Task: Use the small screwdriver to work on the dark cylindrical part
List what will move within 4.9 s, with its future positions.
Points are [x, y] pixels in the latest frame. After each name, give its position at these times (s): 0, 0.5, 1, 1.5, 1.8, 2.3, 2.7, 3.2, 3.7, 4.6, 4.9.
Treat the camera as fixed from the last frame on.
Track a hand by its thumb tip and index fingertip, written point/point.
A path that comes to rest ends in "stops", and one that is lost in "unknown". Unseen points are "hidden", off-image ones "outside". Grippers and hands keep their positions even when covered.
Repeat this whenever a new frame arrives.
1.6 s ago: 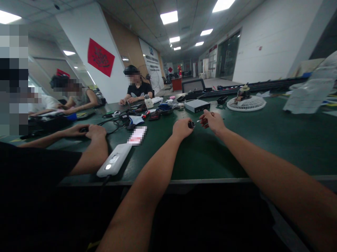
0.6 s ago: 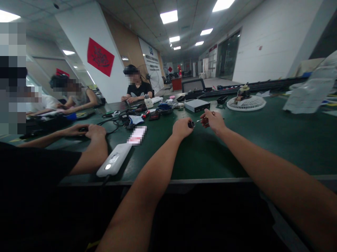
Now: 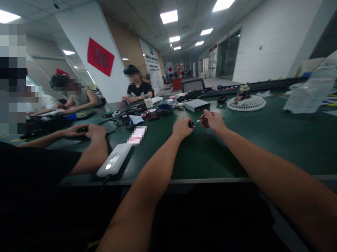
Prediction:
small screwdriver with amber handle: [206, 118] [206, 118] [206, 118] [201, 122] [199, 123] [203, 116] [204, 117] stops
right hand: [204, 108]/[201, 118] [204, 108]/[201, 118] [204, 107]/[201, 118] [196, 129]/[199, 126] [198, 135]/[198, 129] [198, 126]/[201, 120] [198, 127]/[202, 122] [200, 115]/[200, 116] [210, 103]/[204, 115] [204, 107]/[202, 116] [204, 107]/[203, 118]

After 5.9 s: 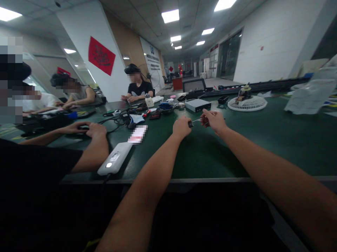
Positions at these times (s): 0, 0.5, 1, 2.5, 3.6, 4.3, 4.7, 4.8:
small screwdriver with amber handle: [205, 118] [206, 118] [205, 118] [206, 119] [200, 124] [207, 116] stops
left hand: [189, 126]/[191, 124] [187, 126]/[191, 124] [188, 126]/[191, 124] [189, 127]/[193, 124] [188, 122]/[185, 119] [196, 128]/[195, 123] [198, 129]/[198, 124] [197, 129]/[198, 123]
right hand: [202, 109]/[202, 118] [199, 111]/[200, 121] [198, 114]/[199, 122] [200, 113]/[201, 120] [196, 134]/[198, 128] [199, 124]/[205, 117] stops

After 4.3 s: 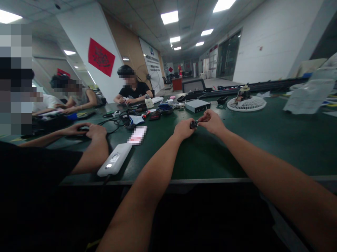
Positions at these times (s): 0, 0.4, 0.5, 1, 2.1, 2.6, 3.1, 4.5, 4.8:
right hand: [198, 125]/[204, 117] [199, 124]/[204, 118] [199, 125]/[204, 118] [196, 126]/[201, 121] [203, 108]/[200, 117] [204, 108]/[201, 117] [203, 109]/[201, 117] [202, 112]/[201, 119] [202, 112]/[200, 119]

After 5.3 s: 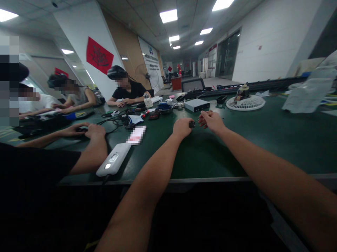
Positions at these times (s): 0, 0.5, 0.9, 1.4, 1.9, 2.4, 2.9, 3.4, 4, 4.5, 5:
right hand: [200, 112]/[199, 119] [199, 117]/[198, 119] [206, 130]/[202, 126] [204, 123]/[203, 119] [202, 126]/[204, 118] [204, 127]/[202, 120] [200, 129]/[202, 123] [203, 128]/[202, 121] [199, 125]/[203, 118] [198, 123]/[202, 119] [208, 103]/[202, 116]

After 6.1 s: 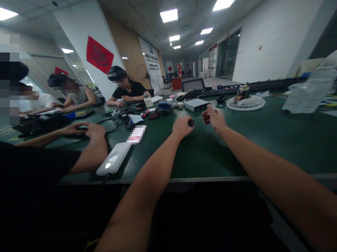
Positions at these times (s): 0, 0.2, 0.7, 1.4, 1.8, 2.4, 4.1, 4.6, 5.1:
small screwdriver with amber handle: [207, 116] [207, 116] [207, 116] [207, 116] [206, 117] [206, 117] [196, 119] [203, 119] [204, 118]
right hand: [207, 104]/[201, 114] [207, 104]/[201, 115] [206, 104]/[202, 117] [203, 107]/[201, 118] [203, 108]/[201, 118] [201, 108]/[200, 119] [190, 125]/[195, 123] [195, 123]/[201, 123] [195, 122]/[202, 122]

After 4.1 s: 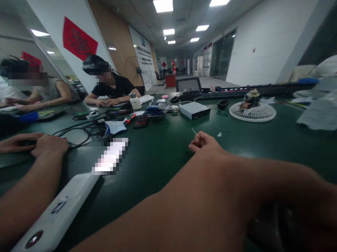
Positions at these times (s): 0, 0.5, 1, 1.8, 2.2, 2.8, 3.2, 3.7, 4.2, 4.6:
small screwdriver with amber handle: [199, 139] [209, 139] [210, 138] [206, 129] [206, 129] [206, 129] [206, 130] [207, 124] [206, 129] [206, 129]
dark cylindrical part: hidden [191, 149] [190, 149] [185, 138] [188, 137] [188, 141] [189, 142] [185, 138] [186, 144] [187, 145]
right hand: [190, 147]/[197, 144] [198, 145]/[206, 145] [198, 144]/[207, 144] [195, 135]/[203, 133] [196, 136]/[203, 133] [195, 137]/[203, 133] [194, 139]/[202, 133] [207, 123]/[200, 126] [199, 126]/[199, 131] [198, 127]/[195, 135]

